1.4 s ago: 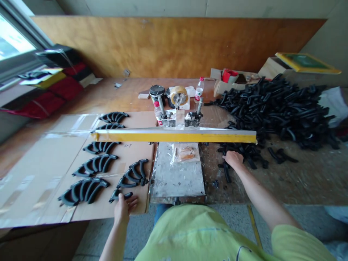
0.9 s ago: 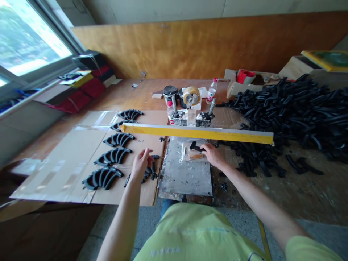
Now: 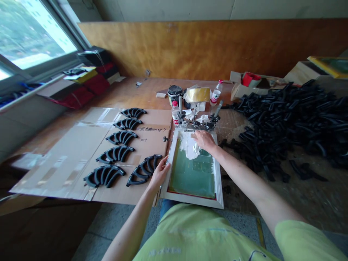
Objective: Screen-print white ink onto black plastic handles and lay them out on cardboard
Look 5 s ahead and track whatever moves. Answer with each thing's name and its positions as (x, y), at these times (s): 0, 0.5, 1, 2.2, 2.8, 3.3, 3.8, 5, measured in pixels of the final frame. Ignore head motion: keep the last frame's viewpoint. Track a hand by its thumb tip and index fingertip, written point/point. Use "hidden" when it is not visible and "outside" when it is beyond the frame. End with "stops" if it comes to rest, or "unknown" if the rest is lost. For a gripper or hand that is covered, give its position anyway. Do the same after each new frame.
yellow-edged screen printing frame: (193, 167) (193, 167) (197, 164) (207, 125) stops
small wooden squeegee: (196, 138) (192, 151) (199, 119) stops
bunch of black plastic handles: (147, 168) (147, 168) (147, 168) (137, 171) (136, 171) (137, 164) (140, 161) (156, 115)
left hand: (171, 164)/(169, 157) (171, 164)/(169, 158) (162, 148)/(168, 148) (126, 192)/(137, 199) (142, 182)/(139, 180) (140, 175)/(138, 173) (139, 171)/(141, 169) unknown
right hand: (195, 139)/(194, 136) (198, 153)/(193, 153) (206, 124)/(204, 114) (150, 168)/(152, 165) (156, 167)/(156, 164) (150, 165)/(149, 159) (143, 167)/(142, 168) (145, 125)/(147, 119)

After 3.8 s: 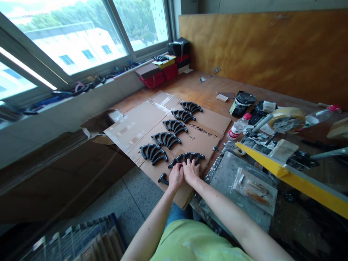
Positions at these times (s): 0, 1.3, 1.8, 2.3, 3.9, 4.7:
yellow-edged screen printing frame: (296, 173) (296, 173) (296, 173) (296, 173) (260, 203) (242, 201)
small wooden squeegee: (283, 151) (283, 151) (283, 151) (283, 151) (283, 151) (272, 197)
bunch of black plastic handles: (186, 159) (211, 117) stops
right hand: (186, 166)/(184, 165) (200, 124)/(203, 119) (281, 210)/(275, 202) outside (329, 202)/(322, 190) (267, 196)/(262, 197)

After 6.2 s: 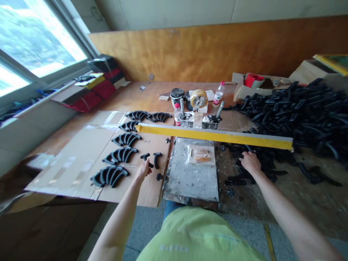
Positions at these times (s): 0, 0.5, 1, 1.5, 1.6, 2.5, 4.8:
yellow-edged screen printing frame: (211, 134) (211, 134) (199, 163) (196, 170) (196, 169) (202, 153) (213, 133)
small wooden squeegee: (198, 120) (198, 120) (198, 120) (195, 144) (196, 153) (197, 120) (197, 120)
black plastic handle: (247, 151) (199, 151) hidden hidden hidden hidden hidden
right hand: (241, 158)/(242, 155) (204, 154)/(200, 152) unknown

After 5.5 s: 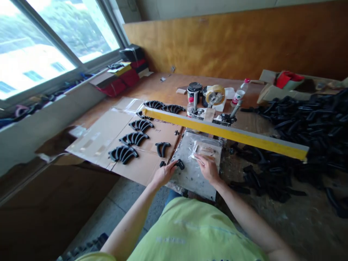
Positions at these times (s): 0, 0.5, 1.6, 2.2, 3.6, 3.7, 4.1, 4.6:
black plastic handle: (178, 165) (176, 165) (179, 165) (178, 168) (179, 166) (180, 168) (198, 170) (231, 172)
white tissue: (196, 155) (186, 171) (188, 170) (183, 162) (237, 141) (242, 139) (242, 149) (230, 171)
left hand: (175, 167)/(176, 161) (175, 167)/(176, 162) (176, 167)/(177, 162) (176, 169)/(177, 167) (176, 169)/(177, 166) (177, 169)/(177, 171) (214, 166)/(213, 165) (241, 177)/(233, 172)
right hand: (199, 160)/(194, 155) (188, 175)/(178, 168) (192, 169)/(187, 168) (189, 164)/(183, 157) unknown

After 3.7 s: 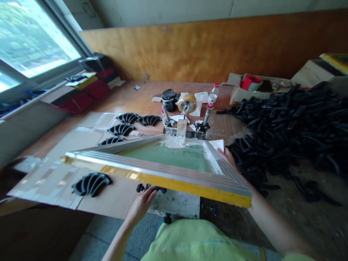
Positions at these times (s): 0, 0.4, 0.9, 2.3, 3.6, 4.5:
yellow-edged screen printing frame: (169, 159) (169, 159) (169, 159) (169, 159) (169, 159) (164, 188)
black plastic handle: (159, 189) (177, 189) (207, 188) (216, 171) (181, 166) hidden
white tissue: (217, 146) (218, 156) (210, 182) (214, 122) (214, 122) hidden
left hand: (154, 192)/(157, 193) (192, 182)/(192, 179) (216, 193)/(211, 185) (220, 170)/(215, 171) (148, 193)/(153, 187) (127, 165)/(142, 163)
right hand: (218, 148)/(216, 149) (219, 161)/(220, 165) (209, 175)/(211, 176) (237, 141)/(241, 142) (186, 168)/(184, 168) (208, 156)/(206, 152)

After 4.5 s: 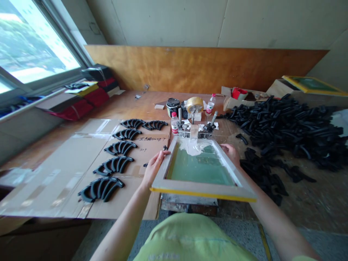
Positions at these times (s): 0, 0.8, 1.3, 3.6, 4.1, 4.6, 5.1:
yellow-edged screen printing frame: (198, 167) (194, 173) (194, 173) (209, 137) (209, 138) (194, 172) (195, 173)
small wooden squeegee: (194, 132) (195, 153) (195, 161) (195, 126) (195, 126) (194, 138) (197, 156)
black plastic handle: hidden hidden hidden (153, 163) (143, 171) stops
black plastic handle: hidden hidden hidden (213, 154) (195, 159) hidden hidden
left hand: (164, 152)/(170, 154) (172, 170)/(170, 164) (172, 170)/(170, 164) (155, 162)/(156, 168) (162, 135)/(170, 140) (172, 170)/(169, 163) (172, 170)/(170, 165)
right hand: (220, 147)/(217, 145) (197, 155)/(194, 156) (197, 162)/(192, 163) (214, 157)/(212, 154) (204, 160)/(198, 156) (196, 142)/(195, 134) (198, 158)/(196, 161)

